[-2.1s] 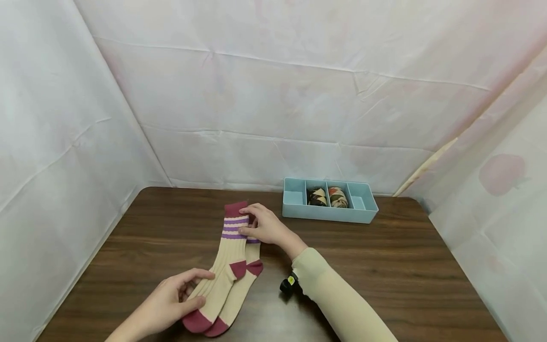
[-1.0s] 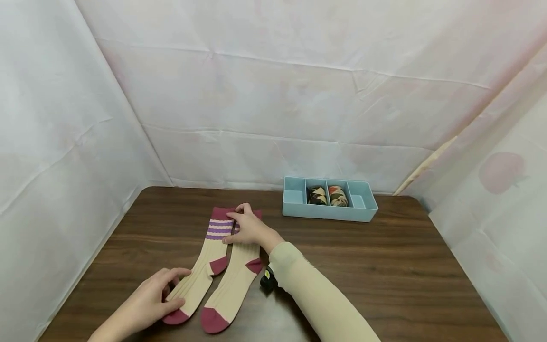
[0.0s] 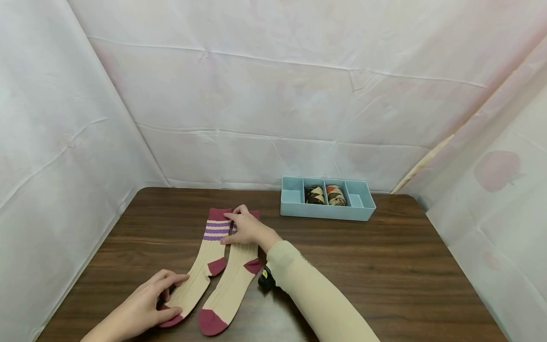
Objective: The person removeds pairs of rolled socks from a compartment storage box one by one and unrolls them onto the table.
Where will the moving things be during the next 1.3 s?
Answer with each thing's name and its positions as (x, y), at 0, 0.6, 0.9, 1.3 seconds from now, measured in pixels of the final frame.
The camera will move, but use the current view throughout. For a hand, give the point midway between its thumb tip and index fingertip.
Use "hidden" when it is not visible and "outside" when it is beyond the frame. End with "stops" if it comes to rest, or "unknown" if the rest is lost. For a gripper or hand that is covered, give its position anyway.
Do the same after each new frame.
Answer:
left hand: (183, 296) (183, 296) (185, 295) (193, 278)
right hand: (219, 229) (219, 229) (220, 231) (234, 228)

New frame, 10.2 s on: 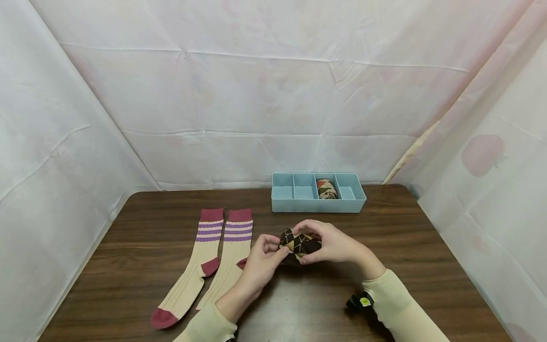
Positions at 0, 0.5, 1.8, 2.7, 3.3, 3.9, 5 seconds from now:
brown argyle sock: (297, 247) (299, 249) (302, 253) stops
brown argyle sock: (297, 247) (299, 249) (302, 253) stops
left hand: (282, 247) (285, 250) (288, 262) (292, 268) stops
right hand: (296, 248) (297, 249) (304, 245) (305, 247) (306, 246) (306, 246) (305, 241)

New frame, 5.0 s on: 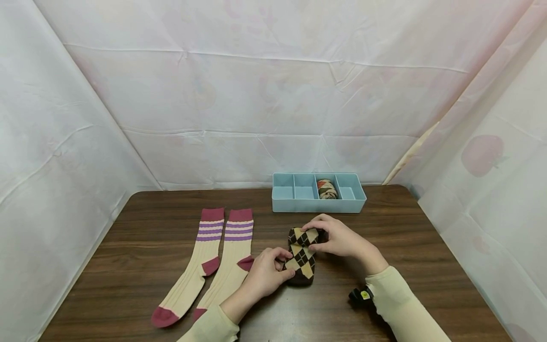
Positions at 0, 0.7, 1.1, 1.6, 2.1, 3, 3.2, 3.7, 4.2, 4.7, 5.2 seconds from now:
right hand: (305, 241) (307, 242) (308, 241) (309, 237) (309, 232) (313, 233) (312, 232) (313, 232) (314, 234) (315, 239) (314, 239)

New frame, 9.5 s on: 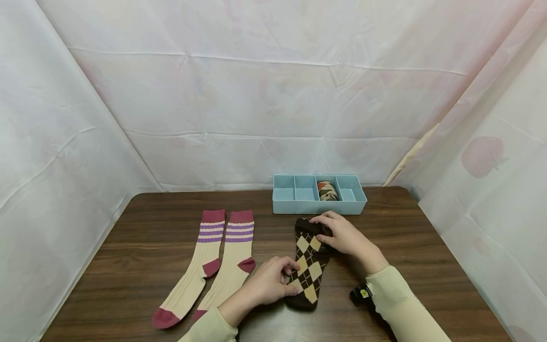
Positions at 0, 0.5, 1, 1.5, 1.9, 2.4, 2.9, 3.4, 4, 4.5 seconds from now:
brown argyle sock: (309, 266) (311, 273) (310, 276) (309, 275) (309, 274) (309, 273) (308, 274) (310, 274) (300, 264) (275, 260)
left hand: (299, 285) (298, 294) (295, 302) (293, 303) (292, 304) (292, 304) (294, 309) (296, 312) (287, 300) (259, 293)
right hand: (314, 231) (314, 235) (315, 231) (312, 228) (311, 223) (310, 226) (312, 229) (315, 234) (307, 224) (283, 224)

